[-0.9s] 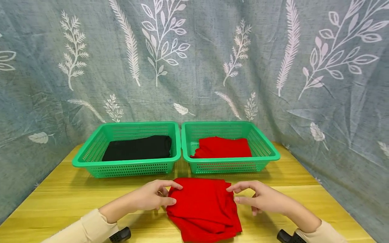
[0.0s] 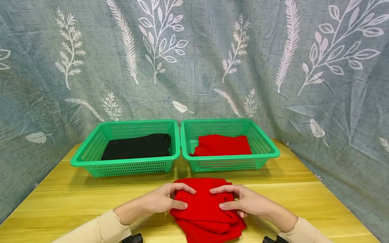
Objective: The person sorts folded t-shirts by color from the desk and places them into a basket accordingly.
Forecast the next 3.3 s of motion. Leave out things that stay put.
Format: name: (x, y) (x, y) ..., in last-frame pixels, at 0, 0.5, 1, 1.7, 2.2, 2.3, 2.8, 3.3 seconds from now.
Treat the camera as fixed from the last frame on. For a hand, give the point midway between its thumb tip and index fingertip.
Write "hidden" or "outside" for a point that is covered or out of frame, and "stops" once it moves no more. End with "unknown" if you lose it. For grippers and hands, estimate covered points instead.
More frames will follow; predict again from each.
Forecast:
folded red t-shirt: (207, 208) (211, 204) (217, 186) (220, 151) (223, 133) (223, 132) (224, 132) (224, 136)
left hand: (196, 197) (200, 194) (204, 176) (208, 142) (210, 127) (211, 126) (212, 128) (211, 134)
right hand: (219, 196) (223, 190) (234, 175) (241, 142) (239, 125) (239, 124) (238, 124) (237, 129)

